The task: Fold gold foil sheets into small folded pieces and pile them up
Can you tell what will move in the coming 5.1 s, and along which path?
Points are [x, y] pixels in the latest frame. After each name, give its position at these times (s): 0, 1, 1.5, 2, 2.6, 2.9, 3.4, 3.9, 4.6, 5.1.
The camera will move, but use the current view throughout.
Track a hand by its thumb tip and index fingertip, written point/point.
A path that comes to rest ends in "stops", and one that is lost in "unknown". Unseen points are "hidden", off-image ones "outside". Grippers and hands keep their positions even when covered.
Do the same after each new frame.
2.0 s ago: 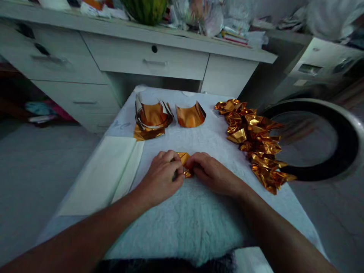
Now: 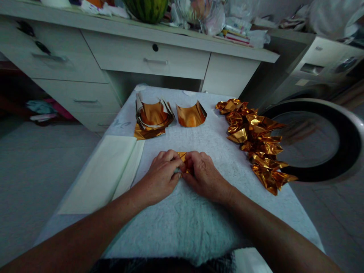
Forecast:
left hand: [177, 174]/[183, 173] [175, 174]/[183, 174] [177, 174]/[183, 173] [164, 167]/[177, 156] [173, 161]/[178, 163] [170, 160]/[177, 163] [172, 163]/[179, 160] [174, 171]/[181, 165] [178, 165]/[178, 169] [179, 168]/[180, 169]
right hand: [186, 173]/[186, 167] [197, 178]/[185, 164] [188, 177]/[183, 176] [187, 176]/[184, 176] [184, 177]/[186, 175] [186, 175]/[187, 176] [196, 169]/[194, 172] [199, 166]/[195, 170] [199, 170]/[195, 168] [197, 169]/[194, 172]

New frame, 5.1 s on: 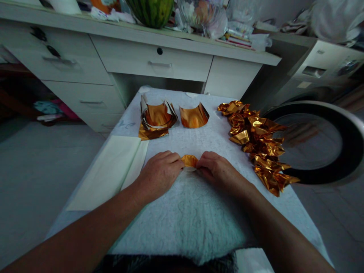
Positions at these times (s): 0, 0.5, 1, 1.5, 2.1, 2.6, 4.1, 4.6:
left hand: [182, 168]/[183, 169] [182, 168]/[181, 172] [181, 166]/[179, 170] [179, 166]/[176, 170] [179, 166]/[175, 168] [178, 166]/[178, 166] [181, 167]/[182, 167] [180, 166]/[181, 166]
right hand: [200, 169]/[197, 173] [201, 169]/[197, 173] [200, 168]/[199, 171] [200, 164]/[202, 170] [198, 163]/[202, 167] [200, 164]/[202, 170] [188, 165]/[192, 166] [190, 165]/[192, 166]

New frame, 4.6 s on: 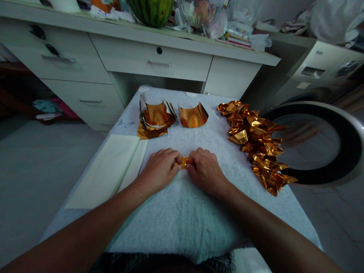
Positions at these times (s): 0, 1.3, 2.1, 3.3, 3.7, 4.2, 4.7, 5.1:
left hand: [179, 165]/[180, 166] [177, 165]/[180, 167] [173, 164]/[181, 165] [179, 159]/[184, 160] [178, 161]/[182, 160] [175, 156]/[178, 160] [179, 156]/[184, 151] [182, 159]/[184, 154]
right hand: [189, 164]/[191, 165] [195, 162]/[196, 160] [196, 167]/[192, 156] [201, 162]/[198, 163] [201, 165]/[198, 164] [198, 168]/[196, 167] [202, 160]/[203, 159] [206, 163]/[204, 160]

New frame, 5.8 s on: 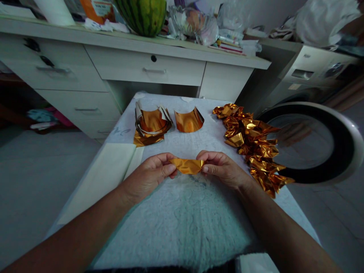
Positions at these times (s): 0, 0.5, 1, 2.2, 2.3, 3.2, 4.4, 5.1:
right hand: [203, 169]/[200, 167] [202, 169]/[199, 169] [203, 171]/[199, 173] [199, 172]/[198, 173] [200, 173]/[198, 174] [198, 169]/[198, 166] [193, 165]/[192, 164] [195, 163]/[192, 160]

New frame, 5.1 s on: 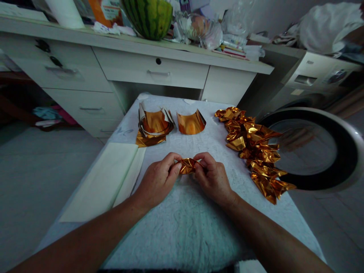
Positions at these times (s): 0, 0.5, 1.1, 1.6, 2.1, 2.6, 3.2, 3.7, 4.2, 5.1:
right hand: [196, 166]/[193, 163] [194, 168]/[191, 166] [193, 170]/[190, 167] [194, 167]/[190, 163] [195, 166]/[192, 163] [197, 166]/[197, 165] [202, 163]/[201, 160] [197, 168]/[195, 163] [198, 166]/[196, 164] [280, 123]/[283, 121]

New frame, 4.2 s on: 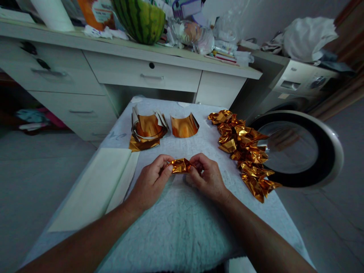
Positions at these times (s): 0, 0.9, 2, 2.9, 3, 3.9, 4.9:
square gold foil sheet: [184, 127] [184, 127] [184, 126] [188, 134] [189, 138] [180, 171] [180, 167]
left hand: [173, 166]/[175, 165] [176, 172]/[177, 164] [176, 175]/[179, 170] [172, 172]/[176, 166] [168, 168]/[171, 159] [165, 164]/[172, 155] [169, 166]/[170, 159]
right hand: [190, 169]/[189, 167] [266, 126]/[269, 124] [194, 132]/[198, 137] [205, 138]/[206, 138] [207, 141]/[209, 143] [198, 153]/[201, 146] [199, 151]/[199, 151]

